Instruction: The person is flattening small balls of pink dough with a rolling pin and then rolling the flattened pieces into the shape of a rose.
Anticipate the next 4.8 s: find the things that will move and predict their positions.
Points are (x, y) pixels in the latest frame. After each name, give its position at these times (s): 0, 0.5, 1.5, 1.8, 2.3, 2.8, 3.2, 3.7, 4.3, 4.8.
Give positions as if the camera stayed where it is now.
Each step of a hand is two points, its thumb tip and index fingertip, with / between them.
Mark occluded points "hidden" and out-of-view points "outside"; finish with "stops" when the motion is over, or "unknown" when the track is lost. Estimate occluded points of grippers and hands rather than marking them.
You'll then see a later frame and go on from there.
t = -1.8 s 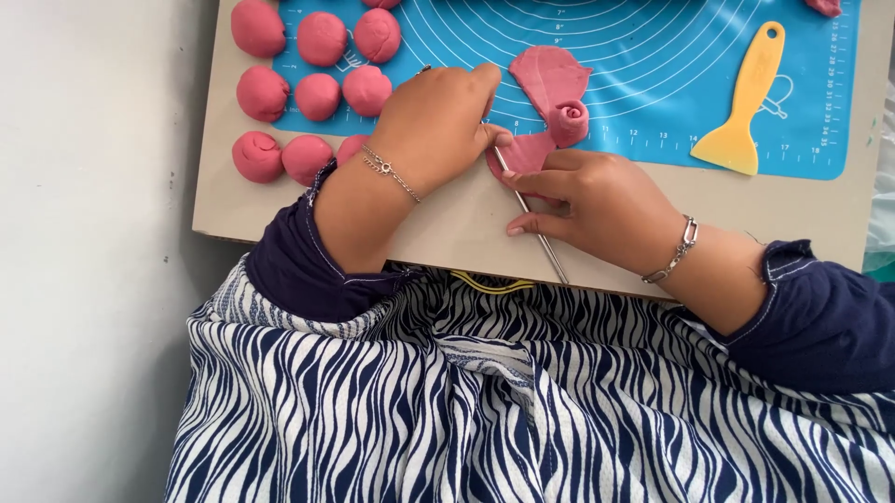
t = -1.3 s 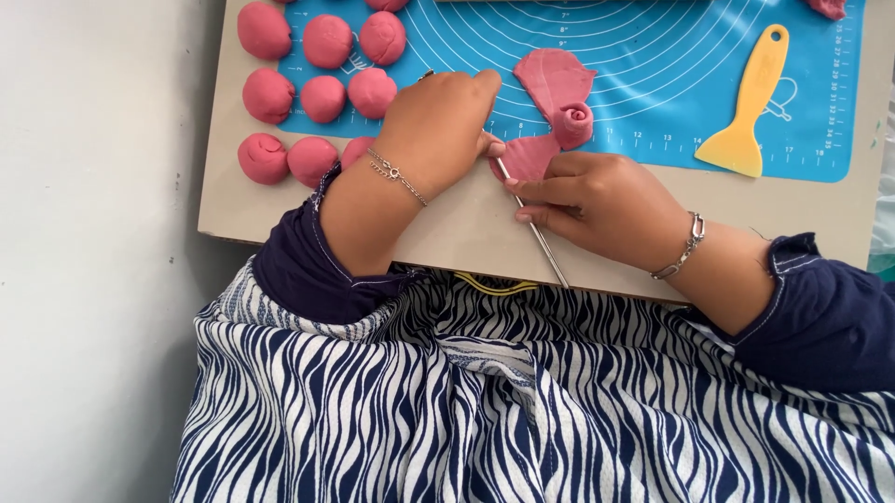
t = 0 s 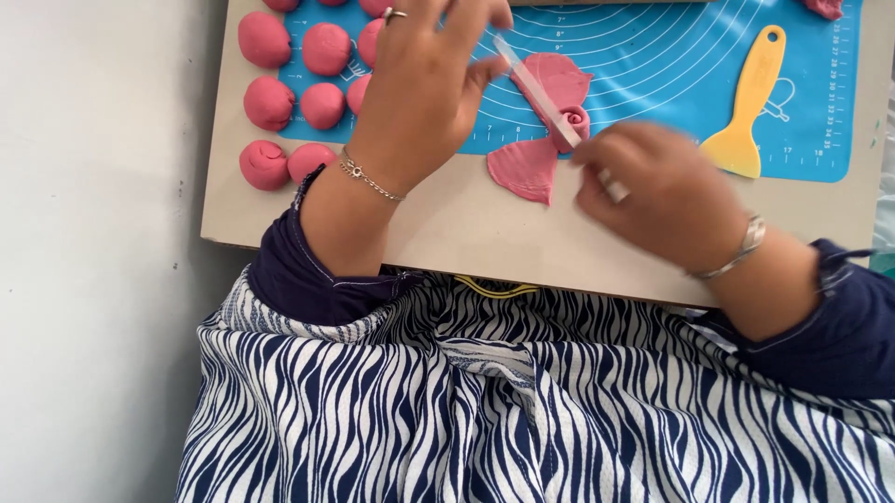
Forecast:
thin metal modelling tool: (557, 117) (655, 63) (644, 27) stops
flat pink dough petal: (558, 78) (558, 82) (566, 82) (569, 83) (567, 87) (566, 101) stops
left hand: (491, 58)/(500, 29) (542, 84)/(527, 58) (552, 60)/(572, 63) (562, 64)/(570, 71) (551, 70)/(564, 74) (547, 98)/(565, 85) (551, 103)/(565, 83) (547, 94)/(555, 72) (549, 101)/(565, 85) (558, 115)/(558, 97)
right hand: (590, 168)/(580, 163) (678, 86)/(664, 82) (591, 84)/(595, 76) (592, 82)/(589, 71) (593, 83)/(595, 71) (600, 83)/(586, 85) (596, 105)/(591, 86) (577, 143)/(578, 85) (577, 142)/(581, 90) (579, 142)/(592, 102)

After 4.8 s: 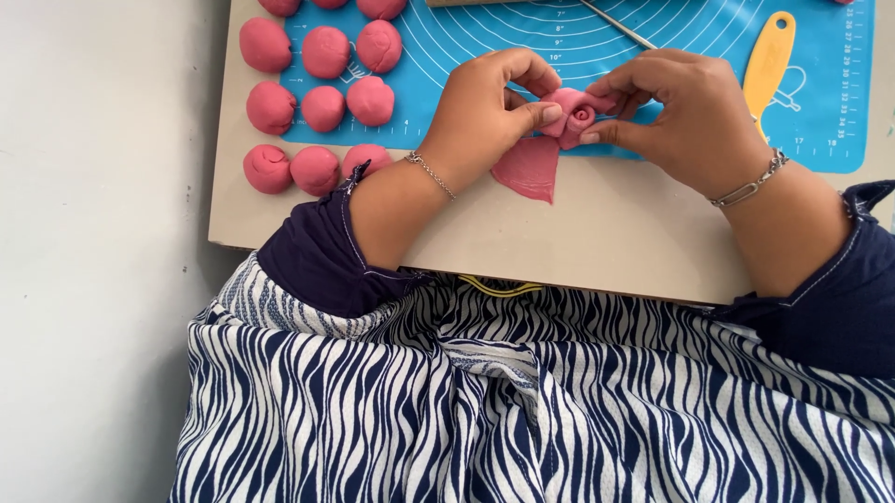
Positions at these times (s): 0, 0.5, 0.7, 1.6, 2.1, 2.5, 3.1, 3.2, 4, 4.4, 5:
left hand: (558, 112)/(556, 94) (550, 130)/(552, 109) (538, 131)/(568, 90) (586, 139)/(595, 76) (580, 130)/(593, 78) (562, 139)/(582, 80) (575, 140)/(587, 106) (574, 146)/(584, 105) (569, 134)/(588, 106) (581, 134)/(588, 109) (573, 142)/(581, 110)
right hand: (580, 139)/(593, 98) (583, 129)/(605, 116) (587, 124)/(603, 118) (602, 123)/(602, 124) (581, 139)/(602, 126) (580, 131)/(599, 128) (584, 130)/(597, 136) (583, 134)/(597, 136) (587, 125)/(604, 122) (592, 123)/(605, 128) (588, 125)/(596, 126)

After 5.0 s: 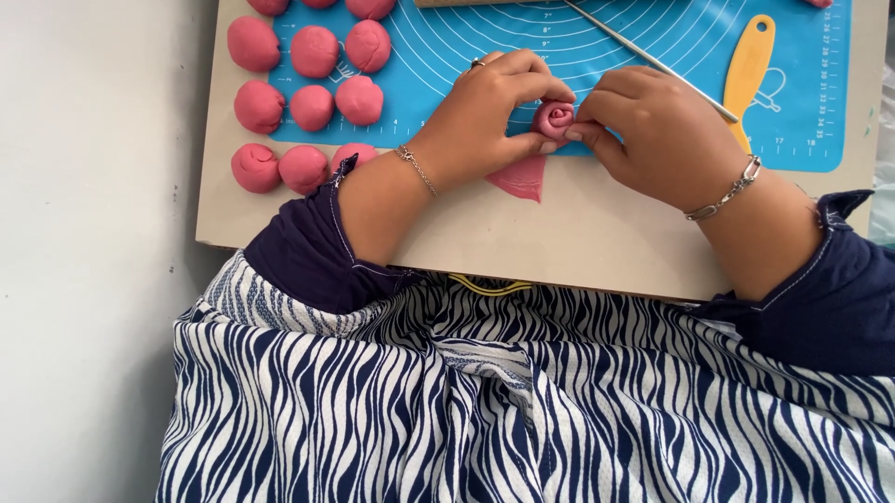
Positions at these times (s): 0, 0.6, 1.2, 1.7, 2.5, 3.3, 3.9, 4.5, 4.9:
left hand: (561, 141)/(568, 109) (555, 142)/(576, 107) (559, 147)/(576, 108) (564, 137)/(583, 112) (558, 141)/(564, 99) (553, 145)/(562, 99) (544, 131)/(551, 112) (550, 142)/(554, 94) (555, 141)/(568, 100)
right hand: (575, 125)/(583, 126) (585, 118)/(591, 118) (570, 125)/(585, 101) (566, 124)/(582, 100) (563, 125)/(576, 100) (575, 114)/(575, 104) (563, 128)/(574, 106) (564, 137)/(587, 117) (560, 128)/(580, 122)

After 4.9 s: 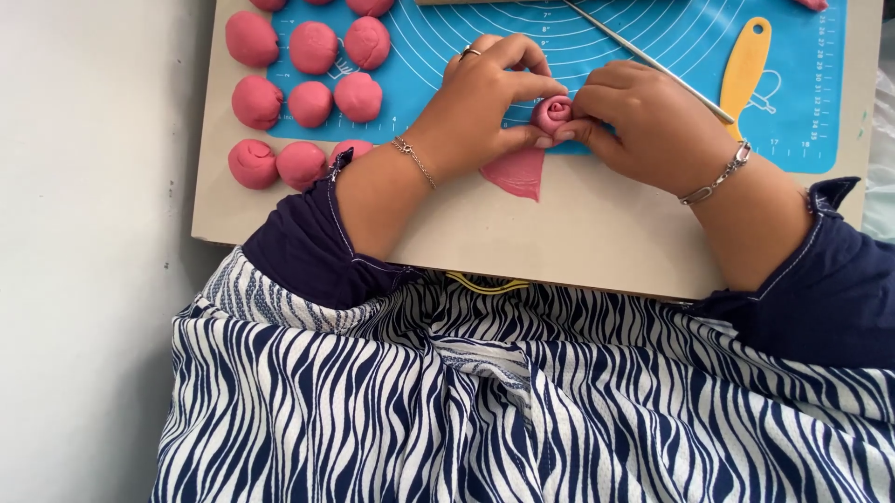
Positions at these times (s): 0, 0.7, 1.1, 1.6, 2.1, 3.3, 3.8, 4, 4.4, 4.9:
thin metal modelling tool: (649, 60) (649, 60) (649, 60) (649, 60) (649, 60) (661, 24) (536, 184) (541, 170) (572, 143) (574, 141)
left hand: (554, 141)/(566, 101) (554, 139)/(568, 101) (550, 139)/(565, 100) (548, 141)/(565, 100) (552, 147)/(562, 99) (499, 61)/(527, 4) (527, 211)/(538, 167) (544, 229)/(535, 158) (552, 214)/(526, 127) (561, 210)/(523, 114)
right hand: (558, 129)/(579, 123) (564, 121)/(582, 119) (576, 115)/(579, 117) (573, 112)/(586, 111) (563, 153)/(584, 116) (677, 36)/(684, 40) (580, 201)/(580, 201) (591, 199)/(572, 184) (593, 187)/(579, 178) (612, 194)/(589, 171)

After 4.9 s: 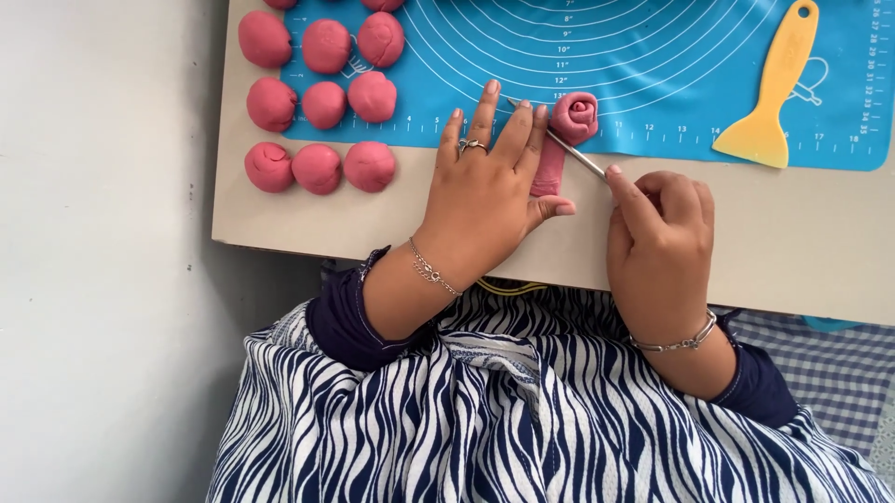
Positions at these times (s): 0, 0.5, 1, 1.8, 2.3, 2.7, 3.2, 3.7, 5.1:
thin metal modelling tool: (590, 165) (587, 161) (578, 163) (574, 175) (571, 185) (562, 193) (557, 198) (548, 207) (655, 89)
left hand: (579, 209)/(540, 109) (567, 205)/(541, 114) (561, 187)/(533, 122) (549, 204)/(533, 137) (560, 235)/(556, 157) (546, 241)/(543, 165) (557, 247)/(543, 172) (546, 252)/(528, 187) (516, 172)/(496, 153)
right hand: (635, 194)/(610, 170) (636, 201)/(602, 176) (635, 204)/(600, 185) (628, 207)/(601, 178) (613, 210)/(587, 199) (611, 217)/(579, 200) (601, 220)/(571, 212) (592, 228)/(565, 212) (660, 144)/(665, 117)

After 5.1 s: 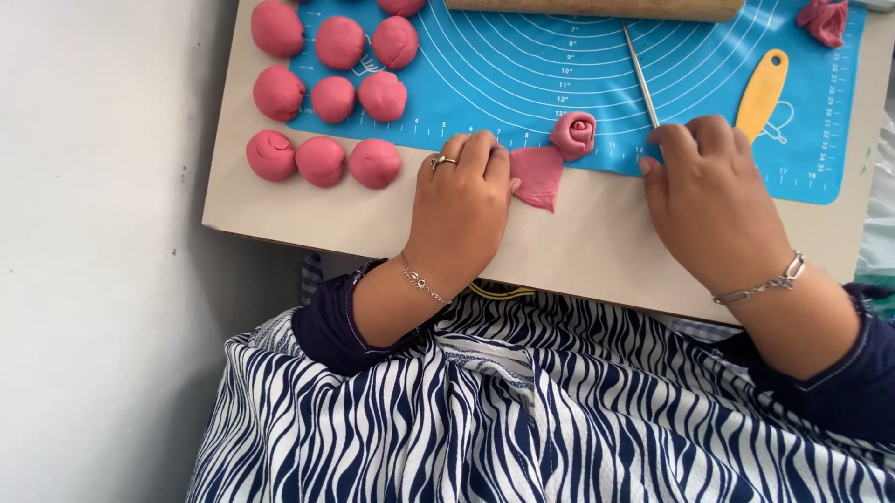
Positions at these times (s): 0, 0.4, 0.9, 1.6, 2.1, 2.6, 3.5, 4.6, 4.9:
thin metal modelling tool: (652, 115) (647, 48) stops
pink dough rose: (573, 134) (569, 139) (579, 145) (601, 121) (596, 115) stops
flat pink dough petal: (534, 176) (534, 177) (546, 174) (556, 120) (548, 116) (558, 119) (567, 124) (591, 117) (589, 116)
left hand: (515, 182)/(499, 161) (490, 166)/(509, 153) (526, 165)/(539, 135) (543, 90)/(550, 61) (539, 116)/(544, 43) (562, 133)/(528, 47) (543, 125)/(582, 104) (574, 103)/(596, 81) (577, 89)/(596, 75)
right hand: (649, 166)/(654, 141) (571, 171)/(527, 116) (570, 158)/(563, 132) (590, 126)/(588, 95) (580, 122)/(588, 89) (603, 124)/(599, 81) (589, 147)/(618, 160) (600, 143)/(626, 138) (605, 142)/(628, 138)

